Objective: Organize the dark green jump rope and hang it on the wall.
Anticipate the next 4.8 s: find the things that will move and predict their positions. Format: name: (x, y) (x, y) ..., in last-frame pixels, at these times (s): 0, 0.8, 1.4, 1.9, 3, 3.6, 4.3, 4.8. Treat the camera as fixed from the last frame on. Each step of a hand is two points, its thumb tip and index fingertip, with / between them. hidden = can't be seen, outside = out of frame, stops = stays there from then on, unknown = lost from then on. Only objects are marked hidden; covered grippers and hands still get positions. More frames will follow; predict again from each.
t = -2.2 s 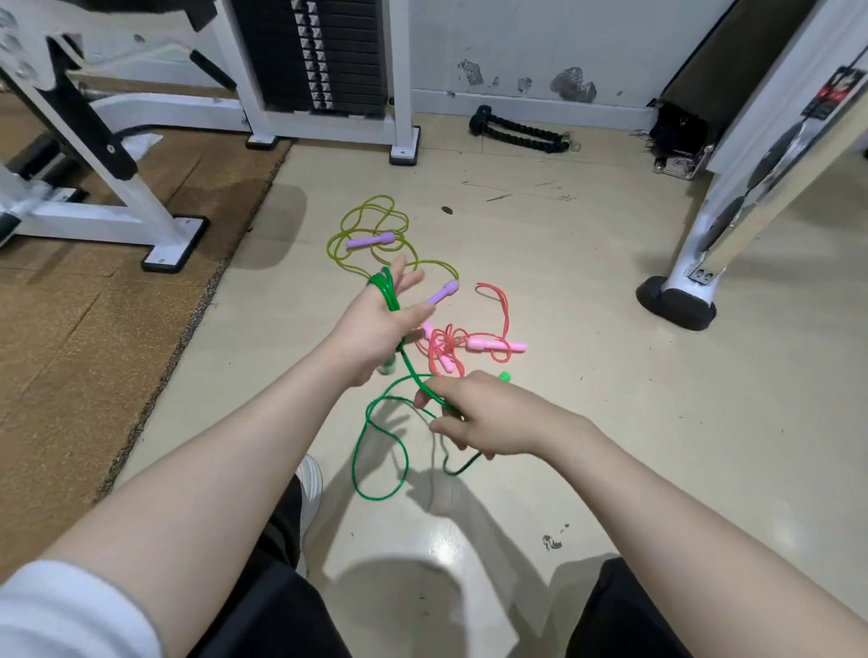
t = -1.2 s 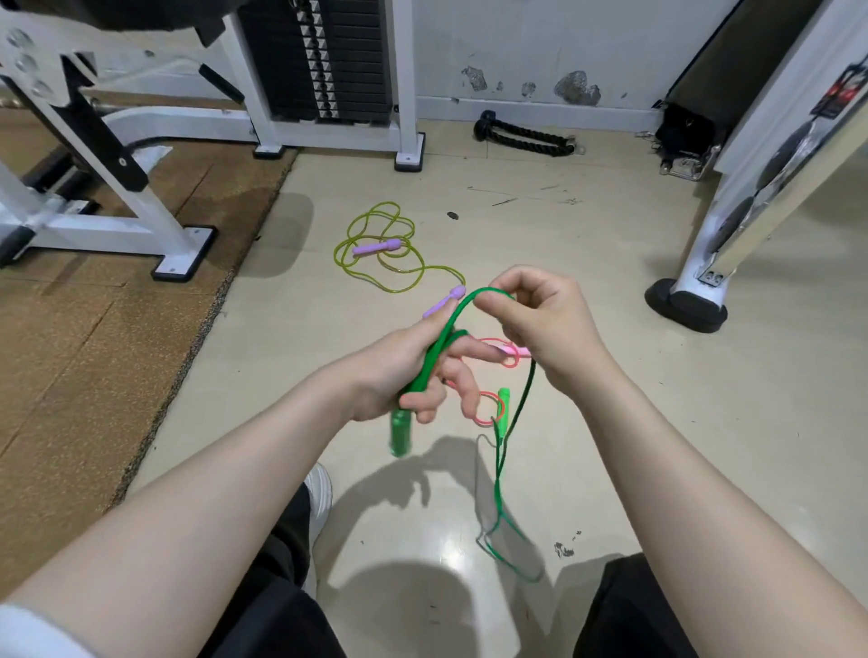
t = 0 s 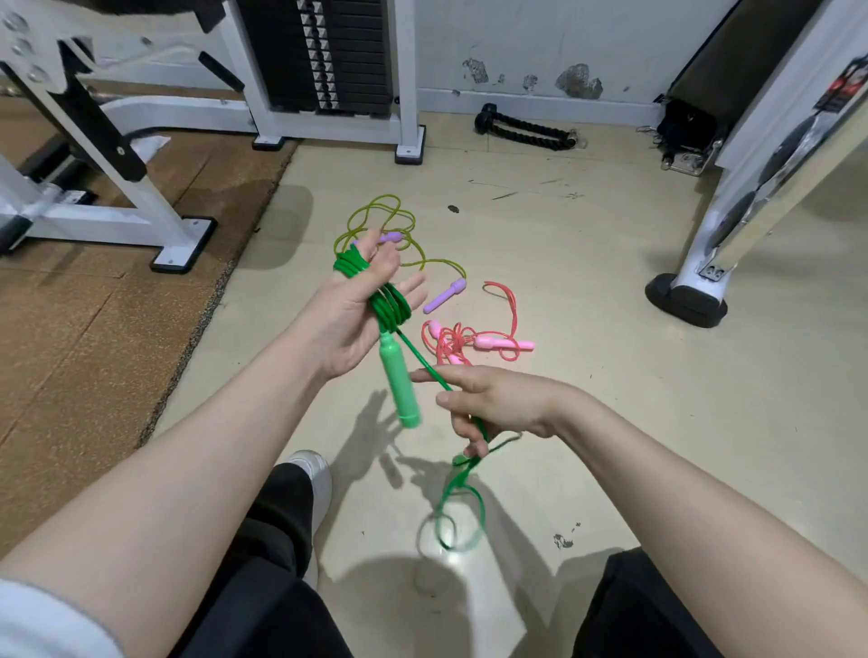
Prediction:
dark green jump rope: (389, 315) (384, 321) (414, 360) (368, 336) (452, 344) (457, 330) (432, 362) (444, 357)
left hand: (411, 248)/(396, 230) (382, 246)/(421, 231) (436, 260)/(510, 361) (395, 256)/(412, 266) (468, 272)/(478, 369) (429, 270)/(449, 297) (418, 325)/(423, 323) (441, 328)/(451, 333)
right hand: (435, 404)/(405, 390) (435, 365)/(438, 387) (458, 288)/(470, 306) (441, 353)/(445, 366) (445, 290)/(436, 285) (483, 273)/(474, 302) (476, 311)/(468, 323) (479, 248)/(470, 233)

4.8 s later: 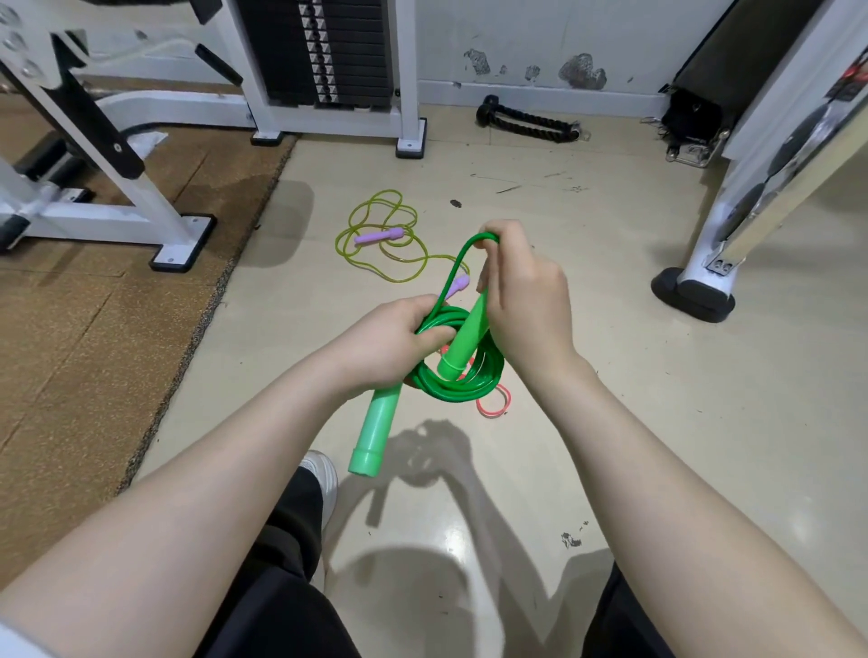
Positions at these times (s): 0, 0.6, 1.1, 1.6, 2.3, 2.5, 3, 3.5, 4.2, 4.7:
dark green jump rope: (454, 355) (433, 292) (486, 272) outside outside outside outside outside hidden outside
left hand: (451, 325)/(461, 331) (421, 265)/(441, 259) (480, 235)/(485, 238) outside outside outside outside outside unknown
right hand: (491, 243)/(481, 228) (451, 263)/(467, 246) (542, 242)/(505, 284) outside outside outside outside outside unknown

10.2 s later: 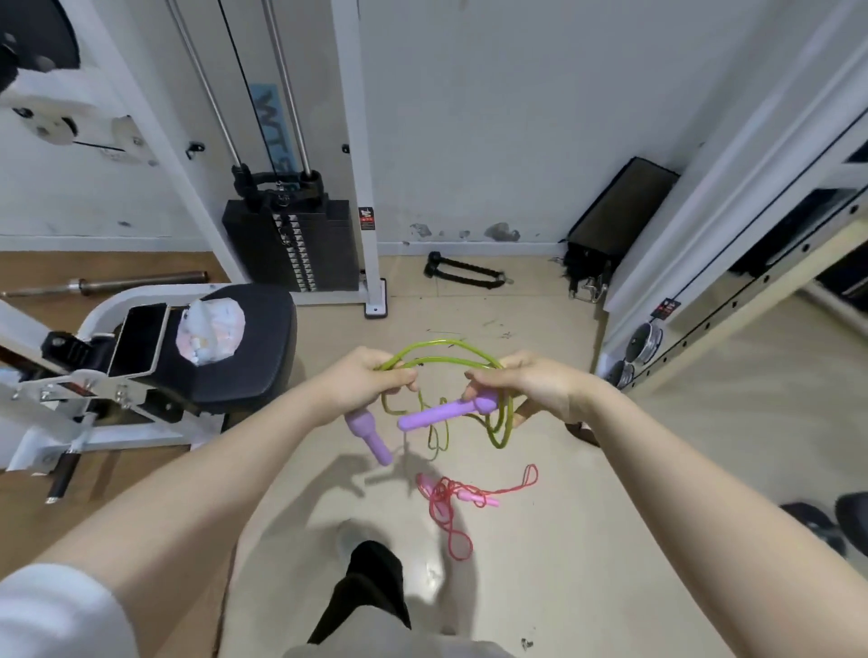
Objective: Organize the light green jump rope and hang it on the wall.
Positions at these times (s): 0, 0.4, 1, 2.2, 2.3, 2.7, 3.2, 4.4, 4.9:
light green jump rope with purple handles: (448, 393) (486, 482) (462, 451) (278, 409) (269, 393) (264, 398) (229, 369) (418, 335) (431, 298)
left hand: (415, 371)/(415, 388) (454, 439)/(447, 462) (407, 389)/(429, 387) (271, 306)/(300, 294) (257, 295)/(290, 242) (293, 328)/(311, 288) (244, 298)/(316, 261) (455, 297)/(466, 292) (451, 225)/(456, 219)
right hand: (470, 372)/(463, 396) (549, 439)/(543, 468) (476, 486)/(472, 449) (378, 365)/(394, 366) (359, 388)/(370, 400) (283, 388)/(274, 399) (345, 374)/(355, 388) (436, 332)/(444, 326) (462, 414)/(464, 400)

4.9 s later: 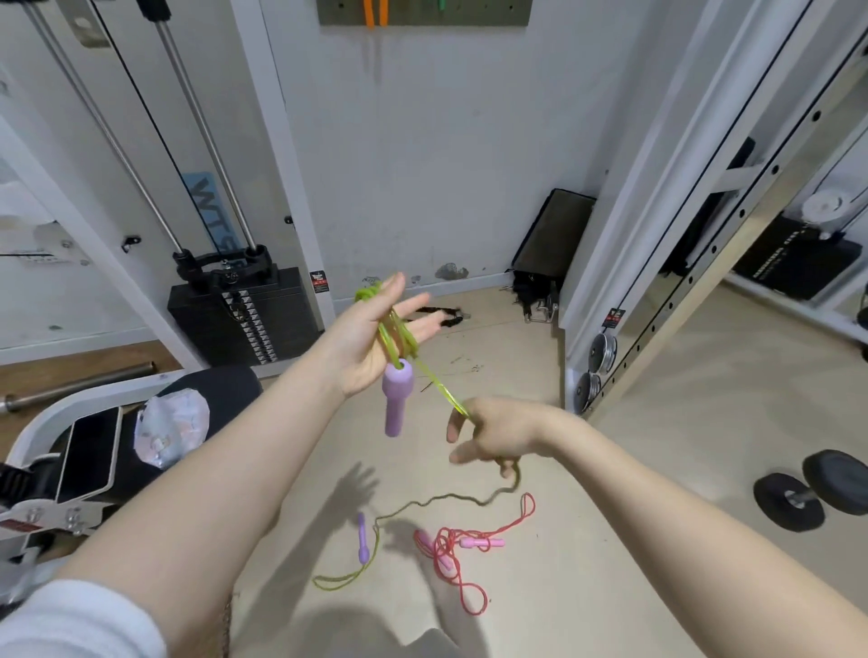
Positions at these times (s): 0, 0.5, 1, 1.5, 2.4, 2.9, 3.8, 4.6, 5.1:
light green jump rope with purple handles: (400, 353) (462, 391) (459, 375) (453, 316) (477, 429) (426, 459) (239, 448) (217, 454) (162, 392)
left hand: (407, 284)/(409, 276) (484, 300)/(556, 370) (506, 331)/(506, 358) (474, 237)/(485, 241) (524, 422)/(506, 452) (442, 427)/(446, 448) (245, 350)/(312, 456) (230, 380)/(292, 466) (236, 360)/(240, 375)
right hand: (451, 459)/(449, 444) (483, 332)/(490, 354) (471, 369)/(483, 375) (493, 436)/(499, 456) (498, 385)/(509, 388) (427, 341)/(385, 386) (226, 338)/(292, 391) (235, 389)/(276, 388) (208, 497)/(211, 484)

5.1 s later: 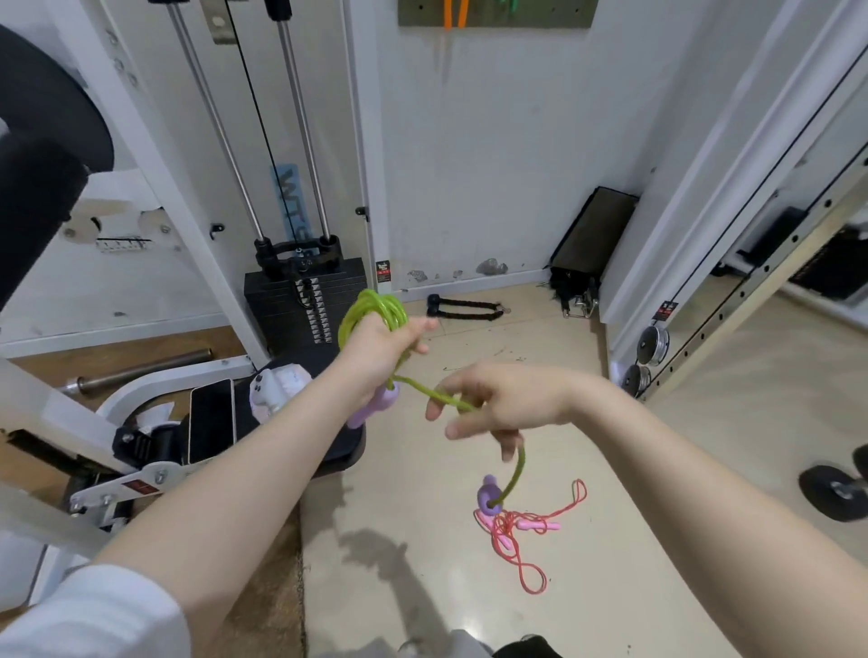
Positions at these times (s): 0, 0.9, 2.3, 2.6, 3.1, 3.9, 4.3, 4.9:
light green jump rope with purple handles: (381, 339) (401, 335) (436, 367) (459, 345) (435, 367) (451, 342) (458, 360) (465, 376)
left hand: (428, 317)/(432, 329) (427, 320)/(443, 311) (480, 325)/(452, 357) (475, 329)/(477, 319) (434, 321)/(451, 329) (454, 321)/(461, 301) (478, 378)/(470, 328) (454, 400)/(467, 338)
right hand: (444, 425)/(434, 417) (437, 411)/(428, 374) (449, 355)/(443, 303) (464, 328)/(462, 279) (448, 324)/(431, 297) (425, 331)/(464, 239) (456, 362)/(461, 289) (469, 371)/(451, 326)

